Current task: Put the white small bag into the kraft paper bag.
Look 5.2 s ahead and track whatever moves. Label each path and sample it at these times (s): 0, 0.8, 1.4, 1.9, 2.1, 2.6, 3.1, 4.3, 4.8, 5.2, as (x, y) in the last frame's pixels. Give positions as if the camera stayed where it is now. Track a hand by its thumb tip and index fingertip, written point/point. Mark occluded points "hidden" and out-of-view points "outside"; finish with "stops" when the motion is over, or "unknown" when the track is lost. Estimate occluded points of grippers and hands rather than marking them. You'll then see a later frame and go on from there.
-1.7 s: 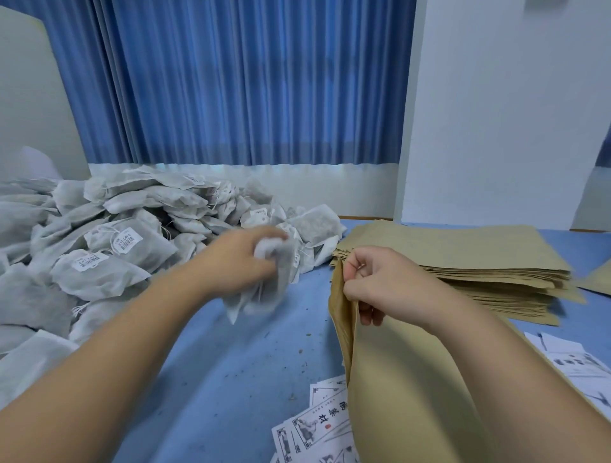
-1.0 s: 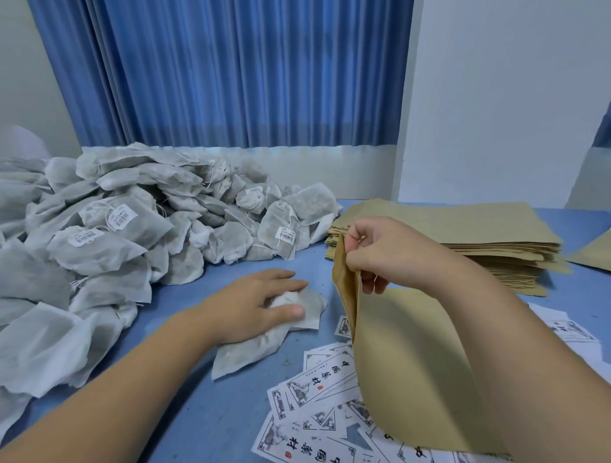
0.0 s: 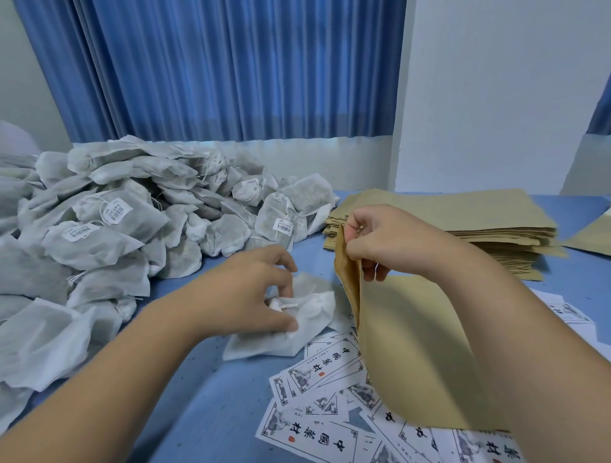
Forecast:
kraft paper bag with window: (425, 348) (426, 345) (431, 333) (415, 329) (407, 324) (418, 297) (429, 287) (464, 238) (403, 224) (364, 192)
small white sachet: (284, 320) (278, 261) (317, 306) (294, 299) (301, 305) (314, 276) (320, 252) (336, 231) (343, 208) (327, 209)
left hand: (299, 328)/(283, 313) (286, 244)/(292, 221) (335, 280)/(335, 282) (314, 279)/(296, 285) (318, 279)/(307, 283) (344, 252)/(338, 229) (348, 232)/(338, 196) (336, 234)/(349, 194) (356, 206)/(357, 179) (339, 214)/(341, 205)
right hand: (355, 250)/(349, 248) (354, 250)/(350, 246) (353, 242)/(359, 232) (346, 247)/(342, 238) (343, 244)/(336, 236) (350, 215)/(349, 208) (354, 209)/(352, 205) (355, 196)/(349, 190) (351, 180)/(351, 166) (342, 201)/(349, 181)

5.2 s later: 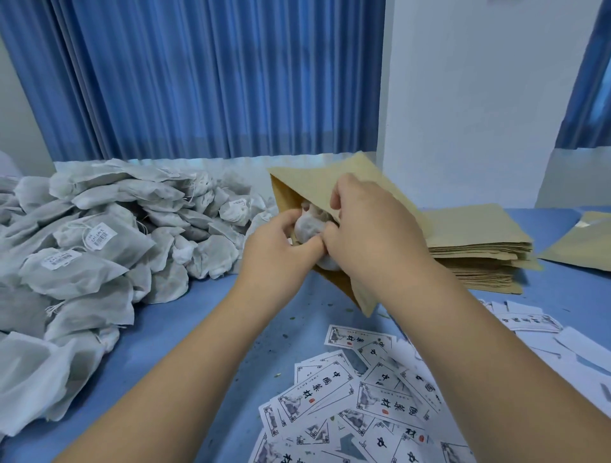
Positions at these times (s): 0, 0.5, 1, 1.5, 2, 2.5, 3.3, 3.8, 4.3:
kraft paper bag with window: (348, 215) (347, 216) (369, 234) (379, 240) (369, 245) (373, 243) (387, 242) (391, 243) (394, 245)
small white sachet: (313, 232) (297, 241) hidden hidden hidden hidden hidden hidden hidden
small white sachet: (69, 272) (69, 272) (69, 272) (69, 272) (79, 264) (89, 257) (234, 340) (237, 343) (282, 290)
left hand: (325, 237)/(326, 227) (288, 246)/(285, 263) (324, 245)/(321, 251) (280, 253)/(302, 251) (66, 289)/(141, 240) (107, 259)/(123, 240) (276, 305)/(249, 306) (243, 350)/(269, 314) (291, 291)/(300, 255)
right hand: (328, 224)/(333, 205) (308, 229)/(301, 228) (337, 222)/(336, 237) (317, 225)/(310, 235) (307, 238)/(301, 249) (307, 240)/(300, 249) (321, 233)/(310, 242) (325, 234)/(313, 242) (323, 233)/(327, 253)

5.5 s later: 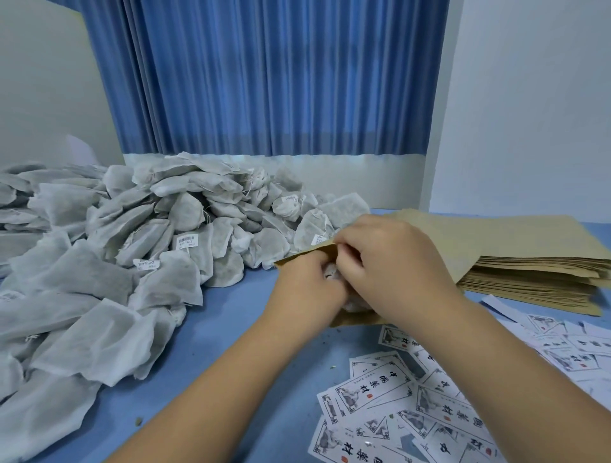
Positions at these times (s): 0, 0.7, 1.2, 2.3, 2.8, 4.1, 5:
kraft paper bag with window: (430, 253) (356, 275) (357, 269) (392, 282) (386, 269) (355, 242) (409, 239)
small white sachet: hidden (354, 282) (359, 277) (397, 289) (399, 283) hidden hidden
small white sachet: (342, 284) (322, 264) (325, 257) (381, 276) (381, 269) hidden hidden
small white sachet: (167, 283) (167, 283) (189, 254) (331, 263) (289, 232) (366, 268) (397, 234)
left hand: (343, 275)/(341, 285) (264, 230)/(268, 241) (200, 266)/(180, 251) (340, 275)/(332, 245) (284, 218)/(283, 203) (369, 266)/(368, 271) (421, 325)/(405, 329)
right hand: (340, 241)/(337, 249) (351, 236)/(347, 245) (355, 226)/(353, 238) (393, 197)/(388, 214) (409, 190)/(396, 201) (374, 182)/(368, 200) (441, 187)/(426, 193)

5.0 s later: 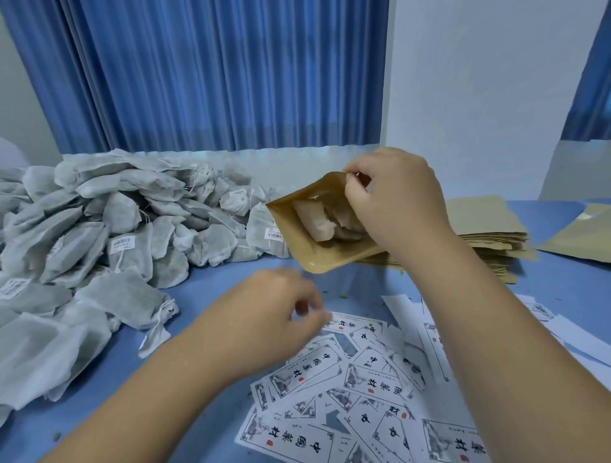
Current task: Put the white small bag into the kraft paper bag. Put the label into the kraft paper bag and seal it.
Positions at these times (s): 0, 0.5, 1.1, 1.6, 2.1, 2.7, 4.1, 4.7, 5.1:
kraft paper bag with window: (334, 224) (329, 232) (337, 228) (330, 233) (292, 287) (343, 336) (318, 364) (314, 351) (313, 358)
small white sachet: (315, 220) (313, 225) (314, 226) (315, 227) (258, 294) hidden hidden hidden hidden
printed paper label: (305, 369) (297, 369) (317, 306) (333, 257) (291, 331) hidden hidden hidden hidden
left hand: (338, 305)/(328, 311) (295, 334)/(289, 343) (327, 238)/(325, 239) (287, 253)/(290, 215) (230, 252)/(243, 266) (267, 300)/(291, 295) outside/(337, 407) outside/(348, 431) (199, 446)/(211, 430)
right hand: (358, 172)/(347, 179) (346, 181)/(334, 185) (341, 184)/(329, 188) (341, 177)/(330, 183) (291, 191)/(276, 197) (325, 379)/(309, 374) outside/(408, 462) outside (438, 448)/(431, 440)

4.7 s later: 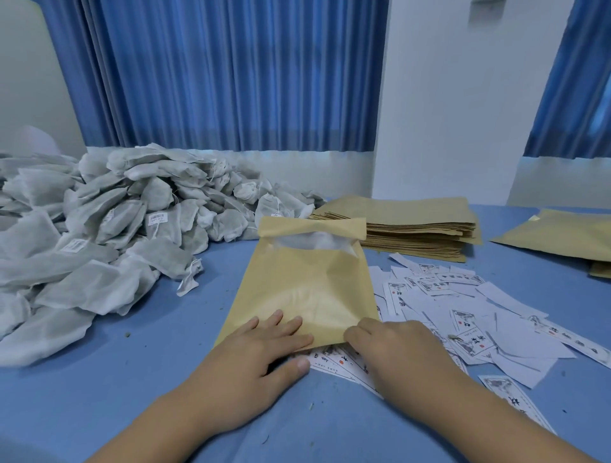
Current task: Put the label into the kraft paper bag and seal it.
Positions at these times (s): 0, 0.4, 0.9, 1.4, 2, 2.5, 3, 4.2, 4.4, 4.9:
kraft paper bag with window: (305, 284) (309, 284) (315, 291) (313, 288) (321, 283) (320, 282) (315, 278) (360, 242) (419, 239) (608, 261)
left hand: (307, 356)/(324, 330) (231, 329)/(237, 327) (234, 331)/(244, 327) (256, 347)/(267, 332) (307, 347)/(301, 345) (311, 344)/(311, 341) (320, 324)/(311, 327) (309, 287)/(268, 256) (357, 265)/(354, 271) (568, 271)/(568, 279)
right hand: (389, 378)/(363, 356) (382, 345)/(376, 335) (401, 339)/(387, 333) (386, 334)/(374, 337) (379, 344)/(375, 345) (375, 333)/(371, 341) (369, 302)/(368, 281) (422, 312)/(414, 254) (502, 310)/(494, 260) outside

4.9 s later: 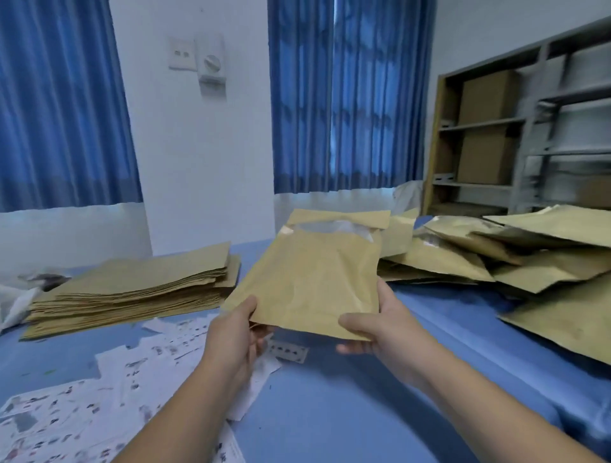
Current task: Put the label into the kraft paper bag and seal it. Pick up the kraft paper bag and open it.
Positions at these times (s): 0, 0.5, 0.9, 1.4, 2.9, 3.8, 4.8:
kraft paper bag with window: (315, 272) (413, 198) (367, 243) stops
flat kraft paper bag: (143, 273) (143, 273) (143, 273) (143, 273) (140, 279) (158, 311) (254, 353)
left hand: (258, 300)/(261, 306) (385, 224)/(385, 225) (366, 266)/(369, 266) (152, 295)/(153, 300) (15, 310)/(99, 316) (38, 369)/(43, 344) (75, 346)/(98, 356)
right hand: (340, 326)/(340, 277) (450, 221)/(469, 202) (410, 273)/(410, 276) (187, 284)/(182, 284) (55, 312)/(70, 302) (161, 353)/(122, 330) (71, 352)/(92, 361)

